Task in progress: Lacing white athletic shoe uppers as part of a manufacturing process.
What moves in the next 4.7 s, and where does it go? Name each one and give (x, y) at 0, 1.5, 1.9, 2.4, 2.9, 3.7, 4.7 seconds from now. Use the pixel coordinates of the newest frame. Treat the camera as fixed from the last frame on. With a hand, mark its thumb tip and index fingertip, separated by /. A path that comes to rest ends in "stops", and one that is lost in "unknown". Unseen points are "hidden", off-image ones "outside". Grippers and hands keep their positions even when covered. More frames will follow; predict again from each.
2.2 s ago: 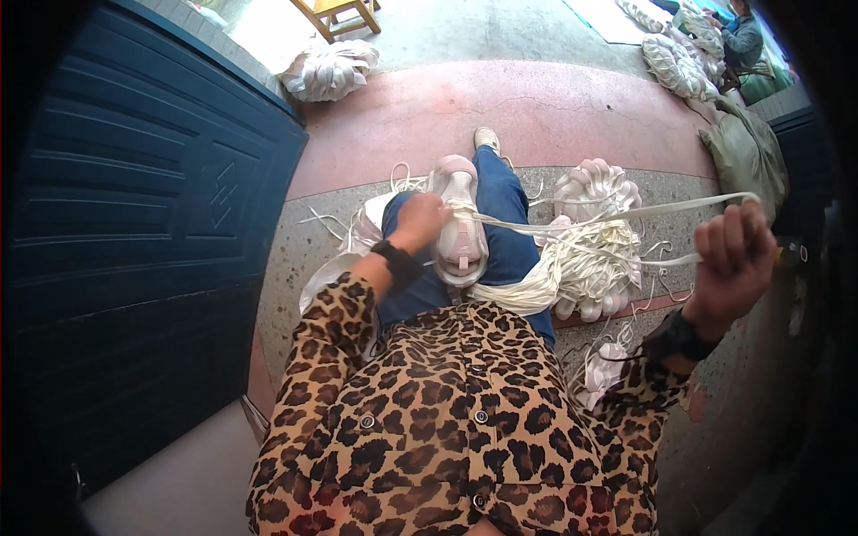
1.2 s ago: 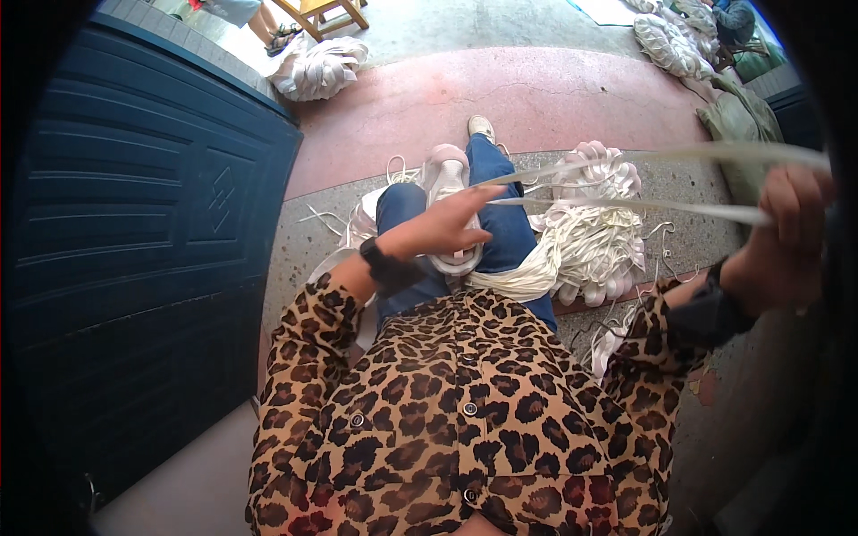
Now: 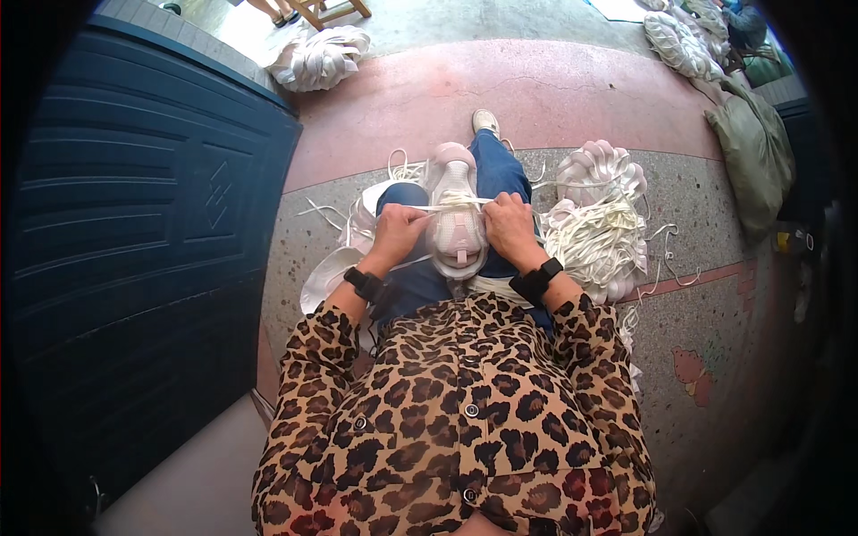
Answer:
white shoelace: (457, 202) (456, 204) (458, 207) (469, 200) (496, 199) (453, 202) (594, 210)
left hand: (424, 219)/(421, 225) (431, 216)/(427, 218) (426, 224)/(424, 223) (454, 200)/(445, 198) (472, 196)/(470, 194) (424, 202)/(428, 198) (446, 213)/(447, 209)
right hand: (487, 218)/(488, 218) (485, 227)/(484, 219) (484, 228)/(481, 220) (477, 230)/(473, 224) (653, 160)/(646, 148) (445, 223)/(451, 222) (752, 230)/(746, 251)

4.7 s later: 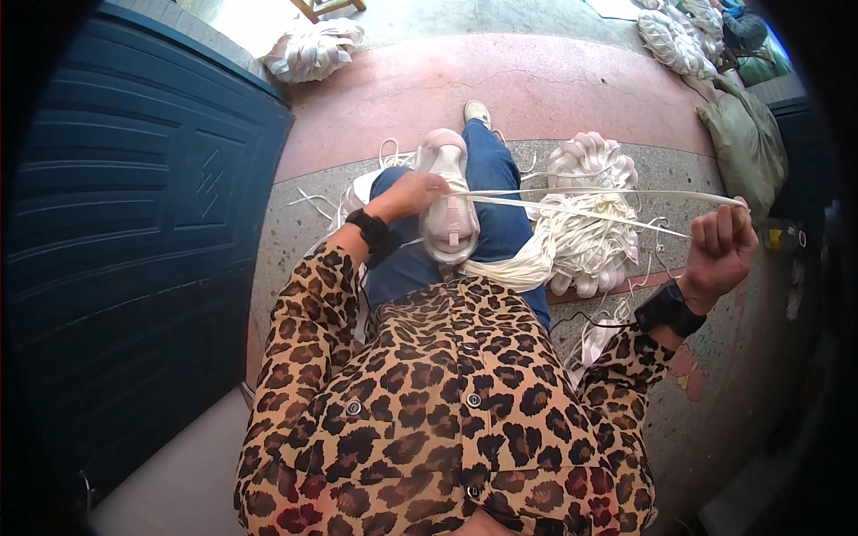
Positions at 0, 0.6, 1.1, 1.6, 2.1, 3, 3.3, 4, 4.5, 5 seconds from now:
white shoelace: (590, 192) (382, 166) (436, 191) (457, 191) (461, 192) (467, 195) (430, 127) (384, 125) (382, 132) (450, 191)
left hand: (442, 195)/(443, 193) (285, 109)/(286, 125) (389, 171)/(391, 164) (440, 206)/(434, 207) (443, 205)/(447, 203) (464, 194)/(457, 183) (382, 31)/(396, 39) (304, 60)/(316, 55) (298, 67)/(305, 63) (417, 184)/(422, 167)
right hand: (744, 215)/(738, 235) (565, 171)/(555, 164) (474, 213)/(485, 220) (481, 213)/(491, 223) (483, 208)/(488, 205) (479, 177)/(475, 172) (482, 183)/(487, 188) (472, 201)/(472, 203) (468, 198)/(468, 201) (460, 203)/(461, 203)

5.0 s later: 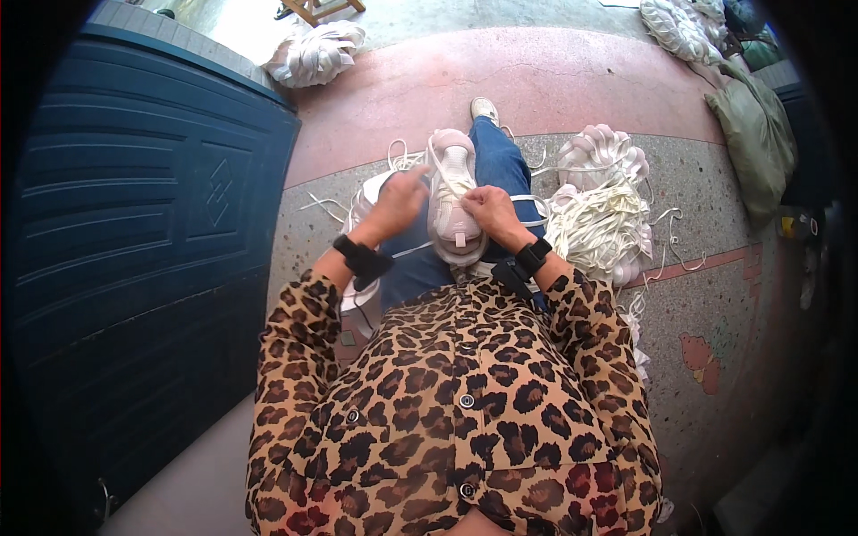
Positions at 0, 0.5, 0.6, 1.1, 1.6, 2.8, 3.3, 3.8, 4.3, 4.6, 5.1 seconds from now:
left hand: (420, 187)/(425, 169) (449, 205)/(452, 179) (445, 203)/(448, 177) (263, 262)/(263, 253) (423, 212)/(426, 201) (427, 235)/(436, 225) (404, 212)/(407, 213) (320, 157)/(325, 154) (425, 207)/(421, 210) (431, 209)/(430, 210) (439, 209)/(432, 210)
right hand: (465, 203)/(466, 203) (464, 200)/(461, 192) (459, 204)/(459, 198) (534, 155)/(528, 141) (603, 186)/(601, 177) (502, 223)/(495, 215) (498, 206)/(499, 209) (489, 206)/(489, 207) stops

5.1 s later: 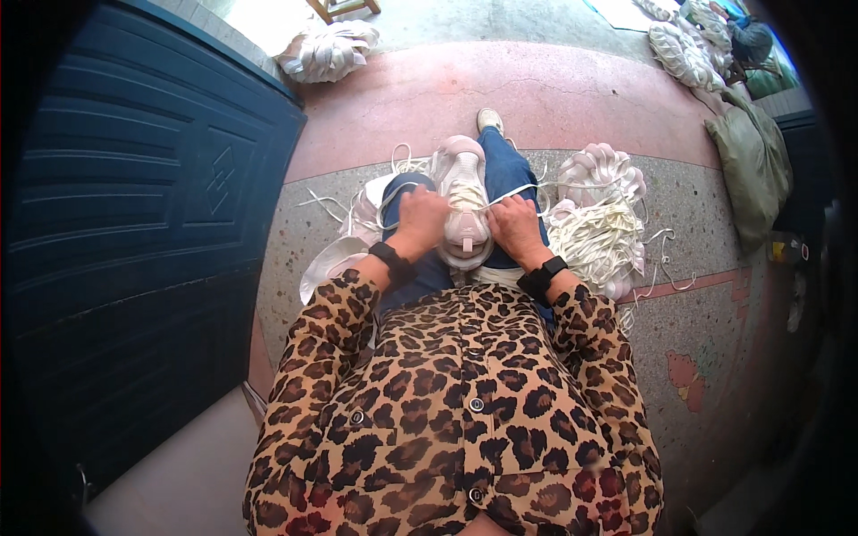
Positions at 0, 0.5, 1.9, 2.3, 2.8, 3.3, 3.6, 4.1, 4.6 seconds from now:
white shoelace: (465, 201) (464, 201) (458, 201) (461, 198) (556, 193) (552, 188) (522, 211) (504, 215) (540, 223)
left hand: (444, 215)/(437, 215) (437, 224)/(436, 221) (436, 211)/(434, 212) (430, 209)/(432, 207) (436, 219)/(437, 209) (422, 193)/(424, 198) (438, 215)/(435, 217) (443, 192)/(442, 197) (427, 213)/(431, 209)
right hand: (488, 217)/(496, 219) (492, 221)/(493, 216) (455, 221)/(459, 222) (448, 221)/(451, 221) (665, 183)/(663, 214) (627, 196)/(628, 218) (584, 216)/(587, 232) (543, 222)/(549, 237) (671, 248)/(665, 259)

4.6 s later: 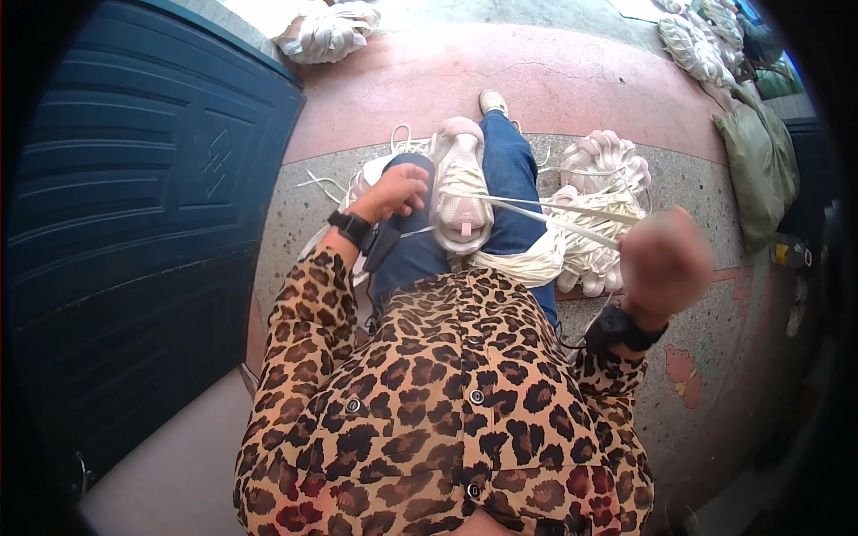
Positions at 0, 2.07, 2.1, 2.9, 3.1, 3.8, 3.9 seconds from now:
white shoelace: (543, 206) (472, 183) (471, 183) (462, 187) stops
left hand: (425, 194)/(429, 190) (407, 166)/(406, 188) (401, 162)/(402, 183) (415, 208)/(416, 201) (411, 198)/(410, 197) (338, 136)/(340, 138) (385, 171)/(386, 173)
right hand: (683, 242)/(676, 254) (549, 177)/(544, 164) (552, 172)/(547, 159) (514, 223)/(504, 213) (568, 188)/(560, 180) (522, 221)/(525, 222) (508, 218)/(511, 221)

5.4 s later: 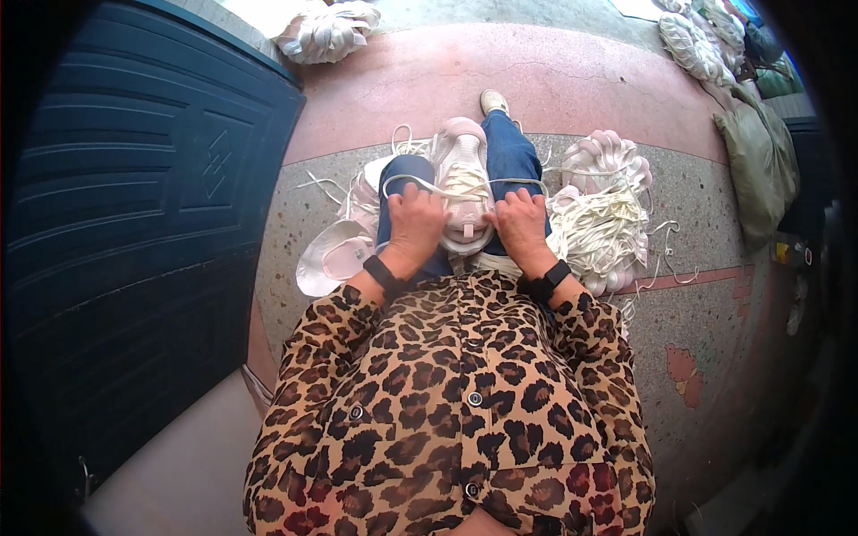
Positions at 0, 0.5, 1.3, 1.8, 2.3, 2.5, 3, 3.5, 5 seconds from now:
white and pink shoe upper: (464, 188) (462, 188) (444, 183) (444, 183) (444, 183) (444, 183) (444, 183) (444, 183) hidden
white shoelace: (464, 185) (463, 187) (472, 176) (443, 193) (443, 193) (443, 193) (443, 193) (443, 193) hidden
white and pink shoe upper: (335, 259) (335, 259) (335, 259) (335, 259) (242, 287) (158, 302) (330, 178) (331, 183) (481, 235)
white and pink shoe upper: hidden hidden hidden (357, 304) (357, 304) (357, 304) (336, 244) (268, 163) (473, 176)
left hand: (445, 213)/(433, 207) (442, 213)/(443, 208) (472, 157)/(474, 164) (323, 219)/(306, 204) (290, 254)/(293, 257) (259, 188)/(259, 187) (345, 264)/(316, 263) (251, 153)/(253, 147) (455, 236)/(459, 219)
right hand: (490, 217)/(501, 217) (489, 221)/(489, 214) (482, 158)/(484, 160) (564, 184)/(567, 176) (520, 189)/(520, 178) (401, 231)/(407, 213) (385, 183)/(401, 181) (385, 203)/(391, 191) (526, 189)/(510, 198)

